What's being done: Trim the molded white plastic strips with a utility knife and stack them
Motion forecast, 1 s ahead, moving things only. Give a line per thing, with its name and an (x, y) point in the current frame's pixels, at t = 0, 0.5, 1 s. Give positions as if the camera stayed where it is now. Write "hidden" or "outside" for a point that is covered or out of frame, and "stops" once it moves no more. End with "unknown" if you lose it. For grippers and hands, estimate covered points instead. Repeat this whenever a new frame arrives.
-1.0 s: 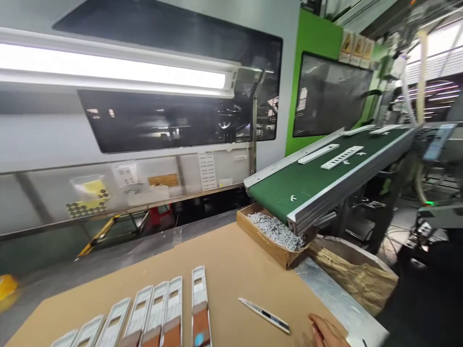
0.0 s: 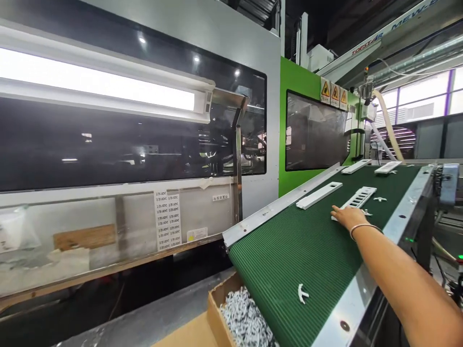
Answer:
white plastic strip with square holes: (355, 201) (324, 337) hidden

